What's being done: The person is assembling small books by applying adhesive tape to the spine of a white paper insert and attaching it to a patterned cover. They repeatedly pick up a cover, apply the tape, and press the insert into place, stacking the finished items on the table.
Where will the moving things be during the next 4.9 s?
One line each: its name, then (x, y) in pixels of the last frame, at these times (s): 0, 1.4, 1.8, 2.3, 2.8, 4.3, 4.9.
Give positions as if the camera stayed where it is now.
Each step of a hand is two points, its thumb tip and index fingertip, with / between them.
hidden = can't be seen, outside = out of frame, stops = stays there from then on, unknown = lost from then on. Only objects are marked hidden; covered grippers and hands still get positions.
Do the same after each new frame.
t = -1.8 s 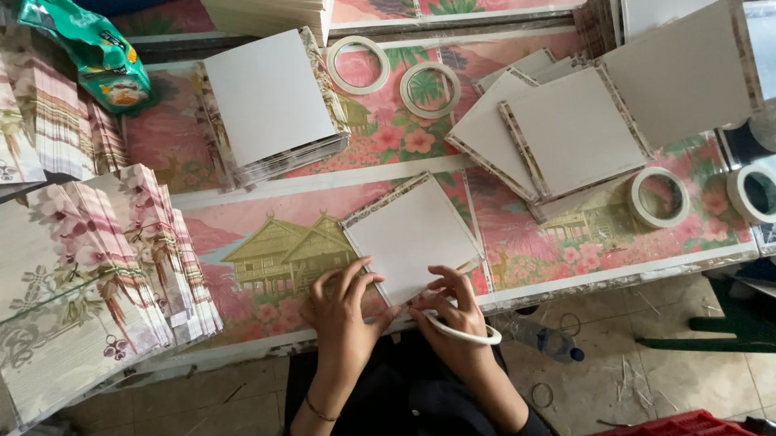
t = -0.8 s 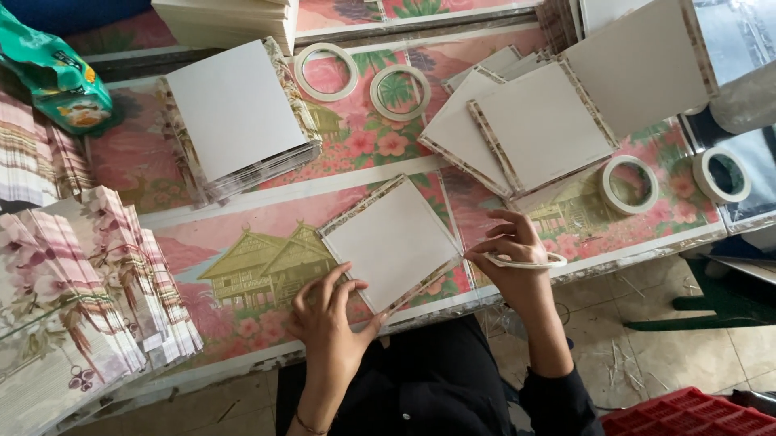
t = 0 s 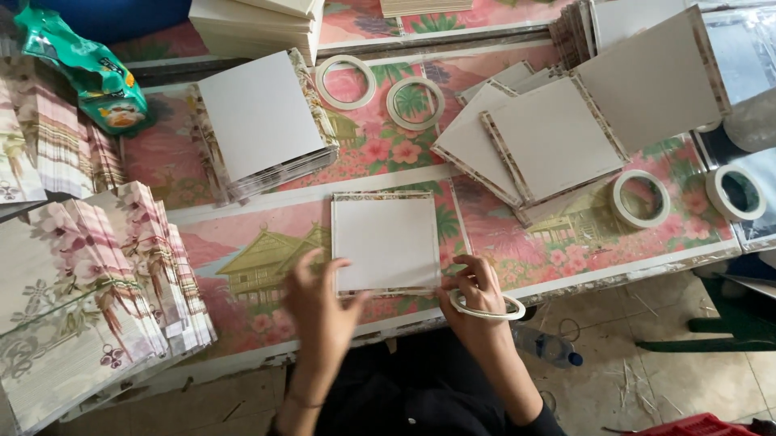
white tape roll: (486, 306) (603, 306) (630, 242) (458, 335) (415, 335) (417, 340) (507, 291)
white card with floral edges: (386, 243) (512, 226) (559, 139) stops
white card with floral edges: (259, 115) (259, 115) (277, 128) (380, 259) stops
left hand: (372, 294)/(344, 264) (340, 211)/(329, 177) (309, 194)/(302, 171) (366, 301)/(364, 297) (348, 325)/(343, 312) (351, 329)/(351, 310) (355, 327)/(347, 314)
right hand: (441, 288)/(445, 286) (554, 268)/(578, 271) (596, 202)/(629, 194) (404, 317)/(405, 311) (363, 324)/(365, 324) (363, 317)/(372, 315) (451, 281)/(458, 282)

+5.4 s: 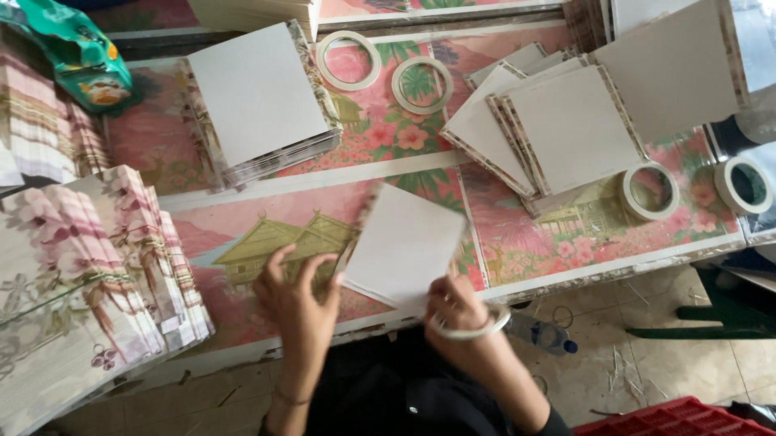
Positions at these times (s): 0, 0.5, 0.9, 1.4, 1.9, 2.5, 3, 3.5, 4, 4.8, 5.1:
white tape roll: (469, 321) (449, 345) (458, 328) (457, 313) (525, 251) (508, 281) (445, 328) (464, 322) (463, 313) (532, 269) (507, 296)
white card with floral edges: (404, 248) (391, 240) (393, 241) (394, 241) (396, 240) (407, 237) (416, 241) (417, 244) (416, 240) (415, 239) (420, 235)
left hand: (338, 276)/(330, 261) (385, 309)/(377, 295) (389, 316)/(377, 295) (397, 309)/(378, 299) (399, 313)/(377, 298) (367, 298)/(350, 271) (395, 296)/(381, 278) (393, 313)/(382, 279) (406, 306)/(380, 279) (399, 313)/(378, 283) (361, 277)/(341, 254)
right hand: (431, 316)/(430, 313) (390, 338)/(397, 305) (408, 305)/(413, 303) (409, 296)/(407, 296) (471, 246)/(478, 242) (468, 273)/(470, 274) (393, 313)/(397, 289) (413, 305)/(420, 306) (412, 298)/(415, 293) (481, 256)/(486, 255) (467, 285)/(459, 278)

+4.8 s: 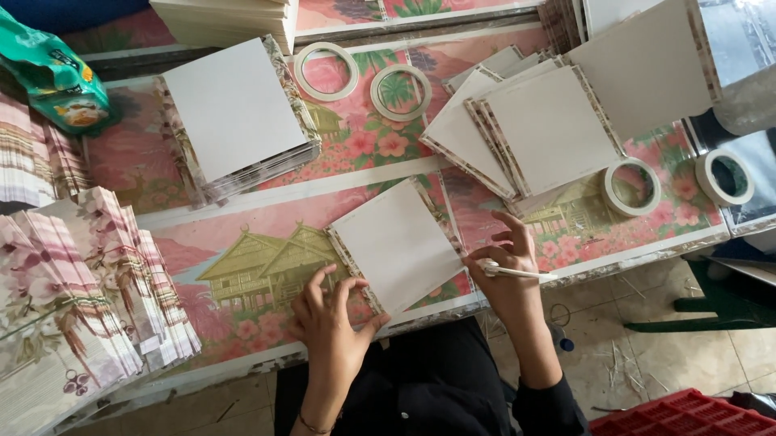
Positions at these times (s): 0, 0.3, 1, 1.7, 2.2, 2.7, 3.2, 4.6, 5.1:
white tape roll: (517, 271) (493, 299) (444, 353) (441, 324) (522, 271) (507, 278) (481, 310) (644, 250) (517, 322)
white card with floral edges: (396, 247) (401, 241) (396, 244) (396, 245) (393, 245) (393, 245) (380, 243) (566, 153) (559, 123)
white card with floral edges: (234, 109) (234, 109) (234, 109) (234, 109) (234, 109) (234, 109) (234, 109) (234, 109) (350, 248)
left hand: (387, 321)/(364, 292) (348, 287)/(326, 264) (375, 316)/(365, 292) (387, 315)/(371, 312) (381, 317)/(366, 312) (380, 318)/(358, 307) (409, 290)/(392, 267) (303, 186)/(253, 139) (379, 295)/(376, 284)
right hand: (466, 259)/(471, 259) (453, 290)/(445, 283) (392, 335)/(386, 319) (397, 305)/(404, 304) (468, 262)/(476, 258) (463, 262)/(470, 259) (441, 289)/(445, 284) (610, 201)/(637, 206) (468, 283)/(467, 277)

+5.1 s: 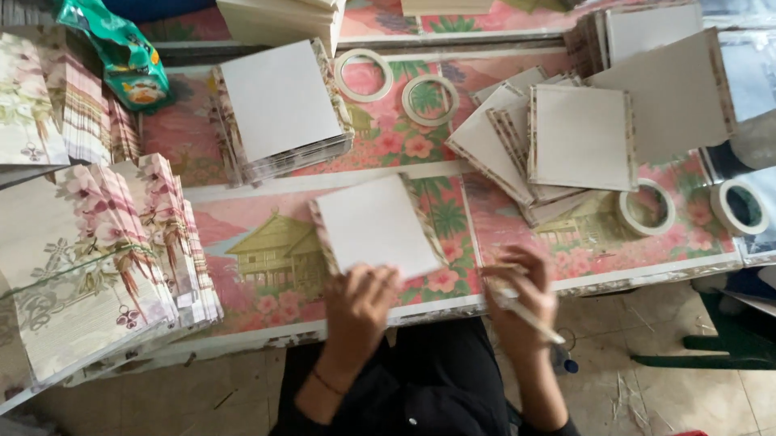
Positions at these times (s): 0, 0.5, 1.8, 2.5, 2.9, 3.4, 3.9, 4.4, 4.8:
white tape roll: (529, 317) (430, 328) (497, 303) (448, 351) (466, 338) (485, 311) (524, 276) (442, 325) (457, 337)
white card with floral edges: (376, 233) (389, 255) (389, 255) (410, 247) (410, 252) (412, 248) (411, 250) (416, 241) (416, 243)
left hand: (398, 282)/(396, 271) (359, 314)/(355, 311) (359, 319)/(352, 317) (397, 314)/(381, 288) (395, 322)/(380, 289) (407, 319)/(382, 288) (404, 324)/(381, 291) (395, 291)/(383, 276) (393, 306)/(382, 285)
right hand: (483, 278)/(483, 271) (381, 320)/(380, 319) (455, 284)/(461, 286) (395, 334)/(398, 299) (420, 320)/(424, 320) (432, 301)/(433, 297) (477, 269)/(483, 264) (403, 305)/(408, 308) (413, 318)/(412, 311)

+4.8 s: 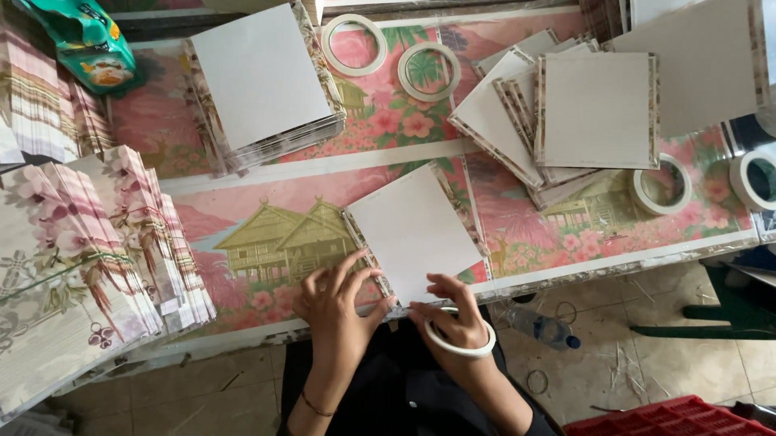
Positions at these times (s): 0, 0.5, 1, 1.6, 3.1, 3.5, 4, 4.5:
white tape roll: (460, 332) (455, 312) (542, 266) (514, 291) (541, 267) (533, 257) (499, 287) (524, 292)
white card with floral edges: (415, 235) (416, 235) (413, 234) (420, 226) (418, 228) (415, 229) (403, 220) (404, 219)
left hand: (392, 298)/(380, 278) (401, 307)/(379, 275) (398, 306)/(380, 285) (370, 272)/(349, 253) (409, 298)/(390, 276) (410, 298)/(390, 278) (378, 275)/(362, 245) (448, 269)/(443, 241)
right hand: (414, 313)/(412, 306) (411, 293)/(417, 294) (487, 253)/(496, 249) (481, 264)/(476, 270) (487, 257)/(494, 251) (487, 247)/(495, 242) (480, 270)/(472, 267) (481, 268)/(485, 266)

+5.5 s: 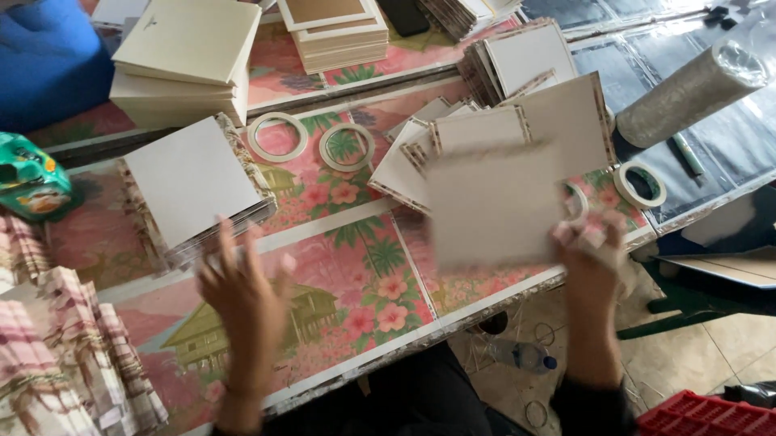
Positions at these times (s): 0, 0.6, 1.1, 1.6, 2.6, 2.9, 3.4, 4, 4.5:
white tape roll: (594, 246) (501, 277) (394, 362) (375, 361) (383, 392) (385, 393) (444, 340) (464, 312) (459, 320)
white card with floral edges: (495, 206) (487, 155) stops
white card with floral edges: (194, 182) (304, 256) (332, 294) (334, 293) (339, 278) (346, 288) (342, 288) (349, 287) (352, 284)
left hand: (293, 261)/(255, 232) (325, 306)/(321, 285) (310, 356)/(305, 351) (312, 363)/(308, 352) (331, 353)/(335, 344) (324, 351)/(321, 336) (323, 360)/(321, 343) (328, 359)/(316, 342) (322, 348)/(307, 334)
right hand: (558, 238)/(569, 222) (462, 245)/(461, 240) (342, 359)/(347, 356) (330, 359)/(333, 358) (329, 414)/(335, 394) (332, 412)/(338, 392) (390, 328)/(393, 312) (420, 308)/(427, 310) (418, 313)/(422, 314)

